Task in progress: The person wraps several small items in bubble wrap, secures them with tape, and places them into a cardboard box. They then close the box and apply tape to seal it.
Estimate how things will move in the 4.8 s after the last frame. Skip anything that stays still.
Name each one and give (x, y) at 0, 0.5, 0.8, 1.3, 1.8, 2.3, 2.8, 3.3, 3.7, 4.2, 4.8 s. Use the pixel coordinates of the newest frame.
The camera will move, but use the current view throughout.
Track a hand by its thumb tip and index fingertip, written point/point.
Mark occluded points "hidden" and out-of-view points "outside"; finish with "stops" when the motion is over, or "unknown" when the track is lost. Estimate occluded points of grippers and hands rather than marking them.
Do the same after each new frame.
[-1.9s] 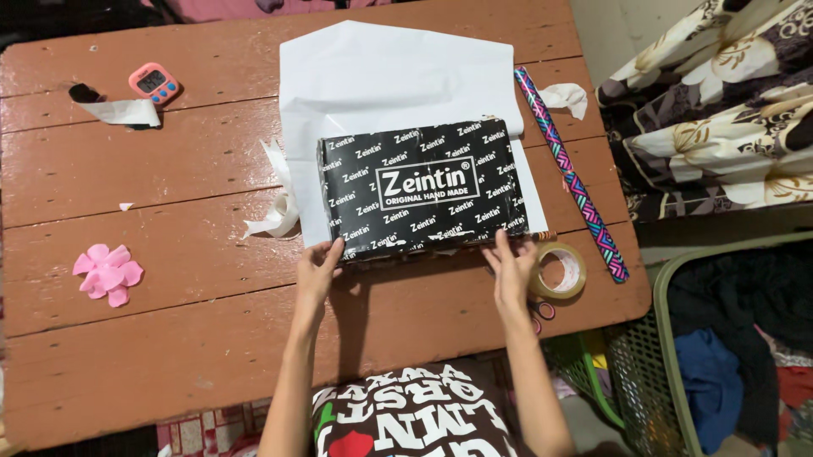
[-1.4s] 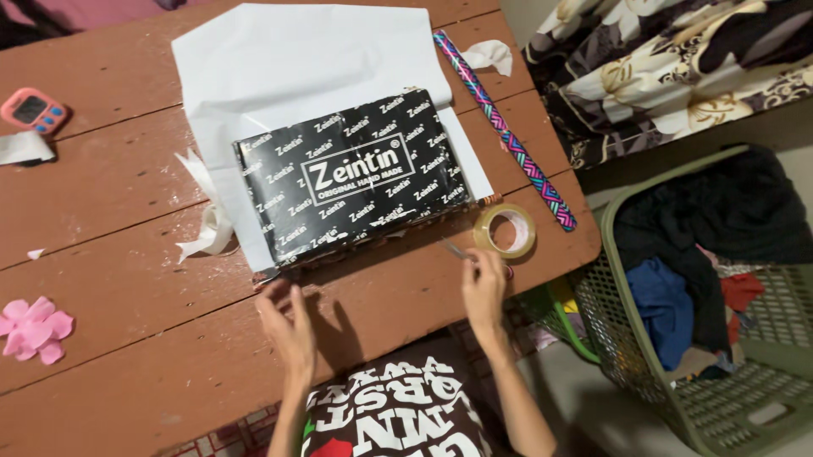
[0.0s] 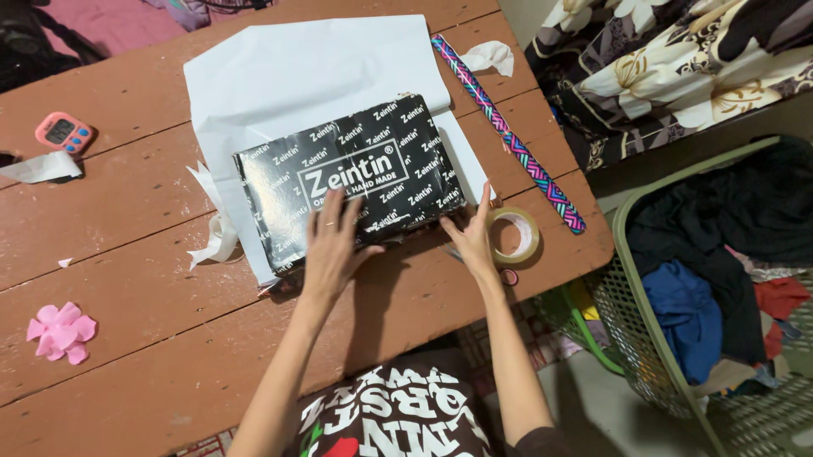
left hand: (383, 251)/(353, 196) (323, 265)/(265, 217) (313, 267)/(258, 226) (399, 263)/(378, 213) (419, 236)/(449, 205) (418, 226)/(445, 202) (420, 237)/(446, 204) (424, 234)/(450, 204) (416, 226)/(447, 204) (420, 226)/(449, 203) (415, 230)/(452, 207)
right hand: (440, 219)/(489, 179) (449, 216)/(488, 176) (454, 215)/(496, 178) (465, 205)/(514, 188) (467, 198)/(519, 188) (467, 217)/(465, 212) (457, 211)/(454, 202) (458, 212)/(455, 204) (465, 214)/(462, 207) (453, 210)/(452, 202) (467, 214)/(464, 207)

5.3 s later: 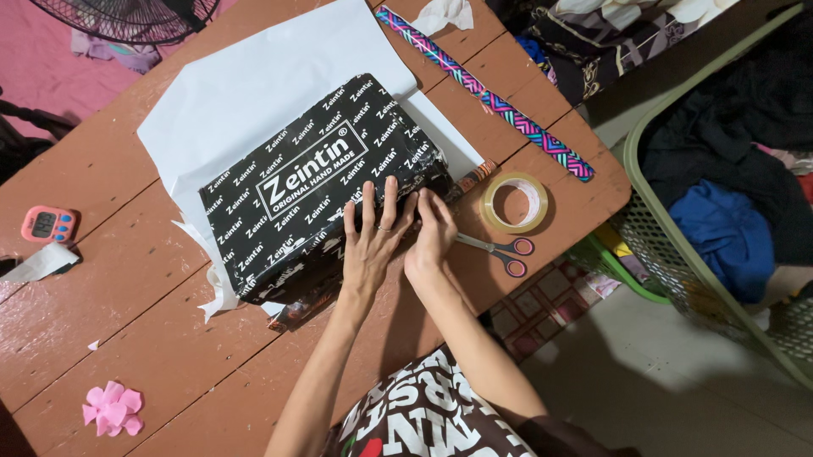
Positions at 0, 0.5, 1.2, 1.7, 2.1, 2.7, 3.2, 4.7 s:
left hand: (390, 221)/(415, 192) (388, 225)/(415, 192) (385, 229)/(417, 194) (388, 228)/(417, 193) (387, 228)/(417, 195) (383, 231)/(414, 194) (388, 231)/(415, 196) (392, 242)/(414, 203)
right hand: (424, 196)/(423, 189) (445, 198)/(444, 196) (449, 178)/(451, 176) (447, 179)/(449, 176) (453, 180)/(453, 176) (444, 176)/(450, 178) (443, 181)/(452, 181) (439, 199)/(449, 189)

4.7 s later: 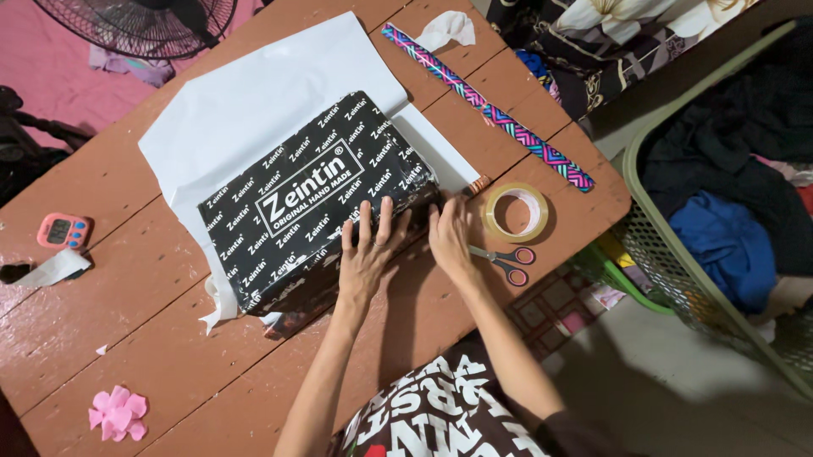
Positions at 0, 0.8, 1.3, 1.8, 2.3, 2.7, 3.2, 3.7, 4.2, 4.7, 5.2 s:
black Zeintin cardboard box: (315, 199) (314, 206) (308, 218) stops
roll of clear packing tape: (514, 212) (514, 212) (514, 212) (514, 212) (504, 218) (495, 246) (485, 263) (480, 268) stops
scissors with black and pink handles: (497, 259) (497, 259) (484, 267) (492, 274) (535, 221) (547, 256) (525, 282) (512, 288) (509, 289) (510, 290) (512, 281)
white-backed wrapping paper sheet: (288, 127) (287, 148) (280, 160) stops
left hand: (386, 250)/(407, 212) (386, 248)/(404, 223) (379, 287)/(393, 258) (458, 224)/(454, 223) (491, 195)/(480, 203) (474, 231)/(467, 234) (457, 261)/(450, 263) (451, 269)/(442, 273) (452, 276)/(446, 275) (449, 276)/(444, 274) (451, 275)/(439, 269)
right hand: (432, 208)/(442, 198) (441, 259)/(431, 247) (493, 290)/(497, 267) (518, 300)/(512, 276) (515, 230)/(536, 212) (504, 264)/(535, 246) (491, 283)/(519, 265) (485, 280)/(511, 267) (484, 285)/(509, 272) (485, 284)/(508, 273) (478, 290)/(507, 269)

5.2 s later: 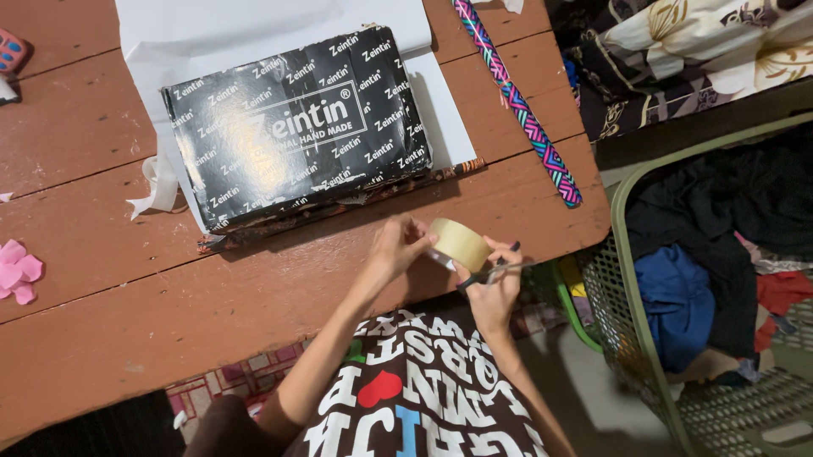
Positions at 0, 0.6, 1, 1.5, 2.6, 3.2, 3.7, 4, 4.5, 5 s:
roll of clear packing tape: (459, 246) (337, 260) (291, 341) (195, 361) (192, 366) (175, 375) (164, 376) (164, 379) (162, 379) (168, 369)
scissors with black and pink handles: (492, 269) (459, 255) (406, 262) (201, 278) stops
left hand: (432, 242)/(422, 232) (351, 286)/(337, 243) (304, 362)/(317, 286) (244, 386)/(254, 302) (219, 398)/(237, 317) (200, 406)/(230, 326) (190, 409)/(218, 324) (194, 411)/(226, 326) (191, 410)/(223, 325) (202, 402)/(225, 317)
right hand: (455, 266)/(491, 256) (453, 273)/(471, 261) (414, 283)/(420, 268) (293, 332)/(268, 312) (306, 349)/(265, 322) (284, 364)/(265, 339) (280, 354)/(258, 336) (271, 361)/(258, 342) (266, 365)/(260, 339) (279, 350)/(266, 338)

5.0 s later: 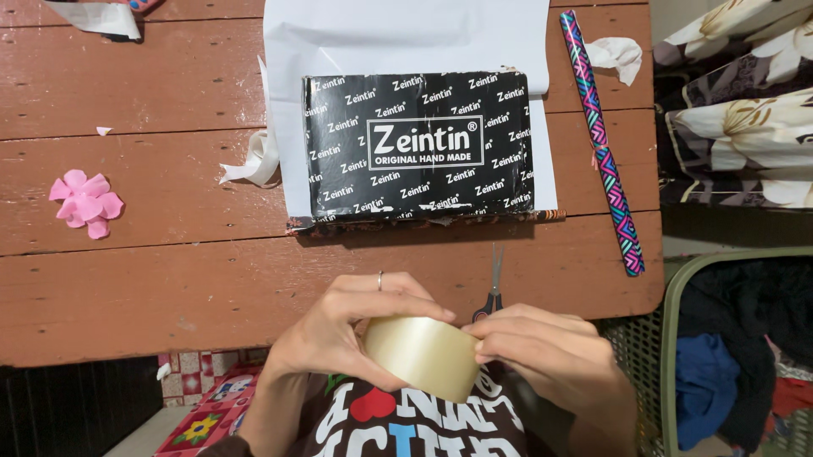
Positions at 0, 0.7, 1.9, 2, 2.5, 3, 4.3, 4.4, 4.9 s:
roll of clear packing tape: (422, 357) (429, 349) (451, 302) (452, 292) (460, 270) (453, 253) (463, 281) stops
left hand: (406, 388)/(440, 314) (415, 381)/(446, 307) (435, 338)/(445, 257) (445, 332)/(449, 260) (456, 289)/(457, 274) (452, 289)/(446, 262) (443, 279)/(453, 266) (443, 281)/(457, 263) (460, 252)/(454, 244)
right hand: (481, 355)/(482, 343) (487, 338)/(491, 325) (491, 294)/(497, 291) (489, 291)/(489, 289) (470, 281)/(473, 272) (464, 290)/(474, 272) (463, 287)/(465, 276) (463, 283)/(465, 274) (467, 296)/(473, 277)

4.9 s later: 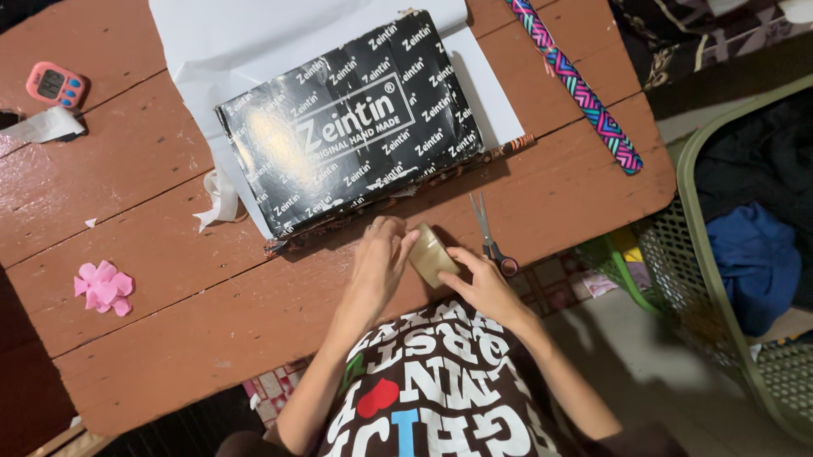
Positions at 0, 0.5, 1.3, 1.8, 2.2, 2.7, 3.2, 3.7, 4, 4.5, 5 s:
roll of clear packing tape: (431, 255) (434, 256) (465, 270) (474, 265) (482, 260) (471, 255) (460, 250) (457, 248) (454, 244) (453, 247) (458, 236)
scissors with black and pink handles: (489, 241) (489, 241) (506, 245) (512, 297) (467, 337) (451, 283) (442, 279) (439, 277) (437, 271) (439, 262) (462, 276)
left hand: (411, 235)/(404, 229) (406, 261)/(415, 248) (435, 254)/(429, 251) (462, 258)/(454, 258) (470, 256)/(464, 252) (439, 257)/(444, 254) (431, 255)/(438, 248) (428, 257)/(434, 249) (427, 260)/(430, 250) (423, 261)/(432, 254) (421, 252)/(408, 210)
right hand: (441, 274)/(445, 252) (441, 268)/(442, 256) (506, 275)/(526, 255) (492, 340)/(487, 312) (482, 371)/(447, 366) (468, 312)/(431, 309) (465, 309)/(423, 306) (452, 305)/(423, 306) (449, 301)/(422, 302) (449, 289)/(422, 285) (464, 307)/(443, 302)

